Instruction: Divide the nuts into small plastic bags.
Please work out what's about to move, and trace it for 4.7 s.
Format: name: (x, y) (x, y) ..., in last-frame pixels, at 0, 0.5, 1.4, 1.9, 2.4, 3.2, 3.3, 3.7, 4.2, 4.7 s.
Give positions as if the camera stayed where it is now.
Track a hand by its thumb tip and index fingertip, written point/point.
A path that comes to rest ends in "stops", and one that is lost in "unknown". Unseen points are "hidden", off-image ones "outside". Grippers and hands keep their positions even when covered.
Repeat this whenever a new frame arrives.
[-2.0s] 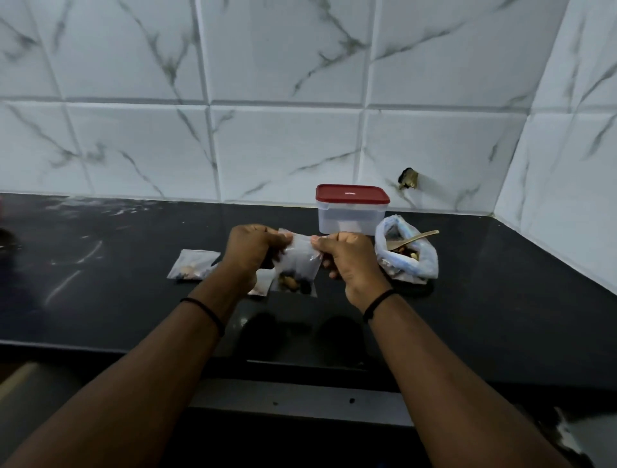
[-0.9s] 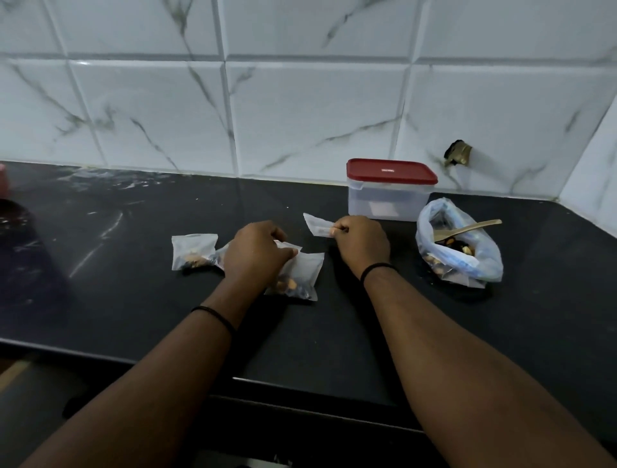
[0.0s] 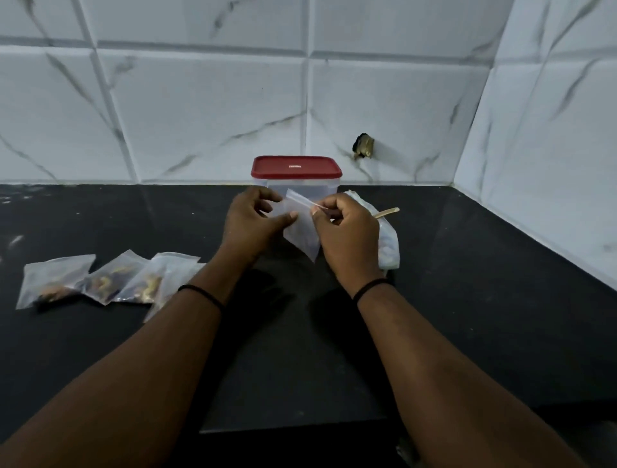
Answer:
small clear zip bag: (301, 223) (293, 217) (293, 216) (292, 214) (288, 217) (300, 224) (309, 226) (326, 239) (331, 245) (332, 246)
small wooden spoon: (384, 213) (384, 213) (384, 213) (384, 213) (384, 213) (353, 225) (361, 223) (359, 226) (364, 212) (365, 216)
left hand: (294, 213)/(279, 207) (289, 213)/(294, 218) (295, 225)/(288, 190) (306, 233)/(290, 196) (305, 233)/(292, 205) (326, 243)/(307, 214) (334, 245)/(315, 214) (350, 259)/(336, 222) (353, 263)/(343, 230) (352, 260)/(341, 230)
right hand: (318, 208)/(317, 211) (296, 216)/(299, 211) (322, 209)/(321, 222) (288, 209)/(299, 211) (296, 213)/(292, 199) (360, 187)/(361, 198) (373, 195)/(376, 200) (369, 213)/(378, 208) (381, 211)/(369, 205) (370, 217)/(365, 225)

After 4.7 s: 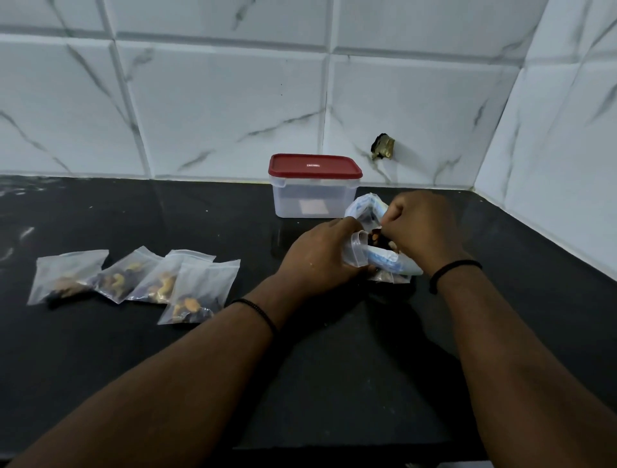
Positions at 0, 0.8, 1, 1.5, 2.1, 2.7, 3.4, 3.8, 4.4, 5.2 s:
small clear zip bag: (355, 250) (343, 243) (341, 243) (336, 241) (336, 240) (335, 235) (323, 228) (322, 228) (331, 232) (330, 236)
small wooden spoon: (390, 219) (392, 226) (396, 223) (379, 234) (376, 240) (382, 234) (384, 203) (359, 210) (406, 209) (381, 234)
left hand: (376, 265)/(363, 233) (364, 262)/(354, 230) (363, 262)/(354, 229) (358, 260)/(349, 227) (357, 260)/(348, 225) (358, 255)/(347, 220) (349, 245)/(332, 216) (348, 242)/(332, 217) (357, 254)/(340, 219) (357, 259)/(344, 221)
right hand: (394, 221)/(389, 229) (401, 212)/(403, 210) (403, 219)/(401, 217) (388, 235)/(391, 226) (389, 236)/(391, 240) (401, 227)/(402, 231) (410, 191)/(411, 194) (363, 199)/(364, 202) (430, 188)/(424, 189) (402, 221)/(397, 226)

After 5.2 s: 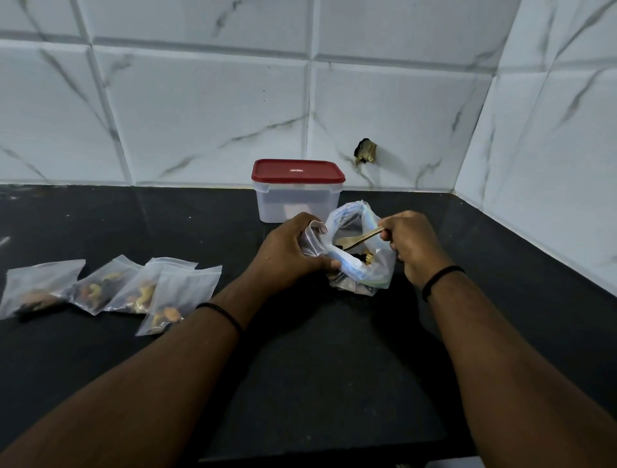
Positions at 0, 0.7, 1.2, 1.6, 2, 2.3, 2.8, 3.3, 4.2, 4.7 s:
small wooden spoon: (362, 237) (344, 212) (374, 204) (378, 243) (370, 231) (368, 237) (366, 220) (358, 227) (358, 232) (352, 216)
left hand: (339, 263)/(326, 226) (334, 249)/(318, 222) (334, 250)/(316, 222) (341, 263)/(328, 231) (340, 271)/(331, 247) (339, 274)/(331, 254) (337, 271)/(330, 250) (339, 263)/(328, 239) (328, 248)/(320, 228) (325, 248)/(315, 230)
right hand: (383, 224)/(378, 229) (366, 189)/(365, 194) (397, 189)/(393, 190) (393, 204)/(393, 213) (368, 212)/(376, 198) (363, 223)/(367, 215) (367, 208)/(374, 203) (363, 217)/(367, 216) (382, 221)/(384, 218) (378, 203)/(380, 202)

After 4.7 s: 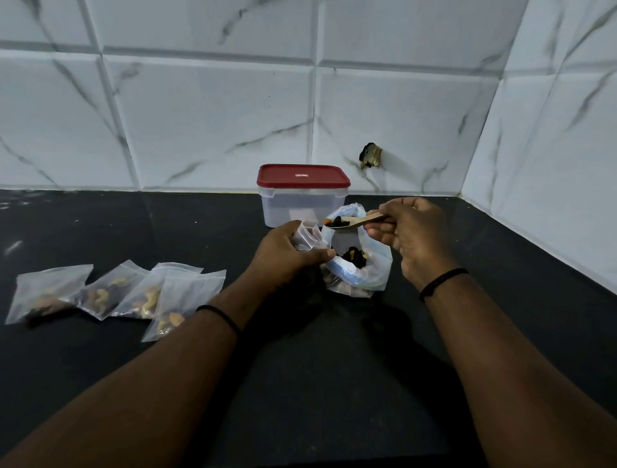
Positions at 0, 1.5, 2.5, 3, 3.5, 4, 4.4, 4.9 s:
small clear zip bag: (308, 238) (312, 243) (306, 236) (304, 235) (305, 235) (316, 247) stops
small wooden spoon: (358, 221) (361, 243) (359, 220) (339, 214) (356, 205) (371, 236) (360, 250) (377, 246)
left hand: (331, 253)/(320, 235) (334, 260)/(325, 238) (327, 253)/(319, 233) (327, 250)/(318, 229) (328, 251)/(318, 231) (342, 262)/(336, 245) stops
right hand: (384, 208)/(385, 207) (372, 228)/(367, 224) (390, 205)/(388, 200) (346, 200)/(347, 197) (367, 193)/(367, 188) (378, 226)/(371, 222) (376, 232)/(372, 229) (394, 218)/(386, 213)

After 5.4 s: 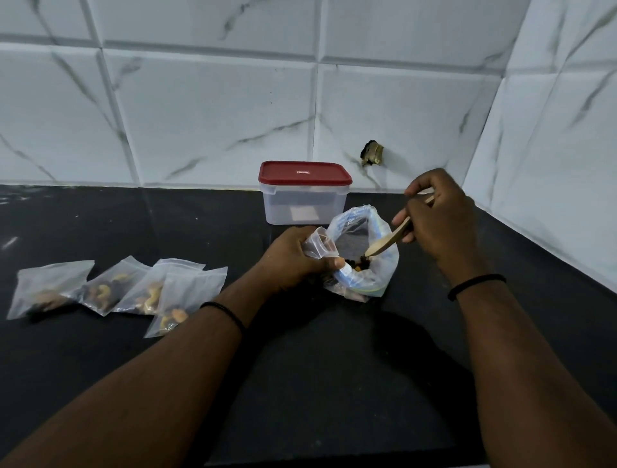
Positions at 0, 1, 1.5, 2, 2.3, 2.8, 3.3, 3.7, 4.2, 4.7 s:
small clear zip bag: (319, 245) (321, 246) (319, 245) (316, 241) (315, 238) (315, 237) (311, 234) (304, 229) (288, 239) (312, 247)
small wooden spoon: (396, 233) (373, 230) (359, 244) (367, 245) (372, 237) (352, 217) (366, 202) (372, 245) (388, 243) (408, 242)
left hand: (345, 260)/(337, 245) (345, 260)/(340, 244) (341, 261)/(337, 244) (334, 259)/(330, 242) (334, 257)/(327, 236) (335, 255)/(329, 239) (333, 251)/(323, 231) (334, 241)/(312, 217) (261, 183)/(305, 232) (283, 196)/(327, 251)
right hand: (417, 203)/(408, 192) (389, 212)/(383, 203) (366, 230)/(365, 225) (379, 231)/(376, 222) (395, 222)/(391, 215) (367, 195)/(367, 188) (382, 191)/(384, 183) (392, 227)/(385, 223) (326, 256)/(348, 252) (318, 227)/(323, 228)

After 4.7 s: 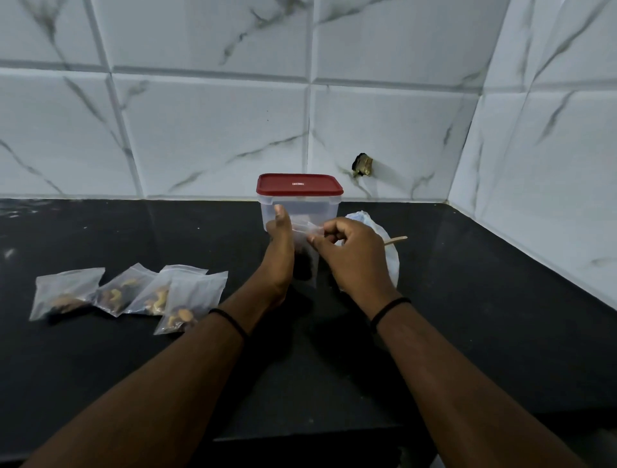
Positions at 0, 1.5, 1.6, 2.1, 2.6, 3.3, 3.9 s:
small clear zip bag: (305, 251) (315, 255) (315, 255) (301, 264) (208, 299) (193, 286) (189, 287)
left hand: (279, 206)/(319, 255) (302, 232)/(301, 239) (304, 230)/(304, 239) (292, 240)/(293, 242) (200, 268)/(197, 279) (189, 268)/(179, 267) (283, 242)/(277, 249)
right hand: (311, 233)/(316, 234) (321, 232)/(327, 234) (323, 232)/(327, 235) (310, 240)/(314, 245) (220, 274)/(225, 280) (210, 275)/(220, 273) (338, 243)/(337, 250)

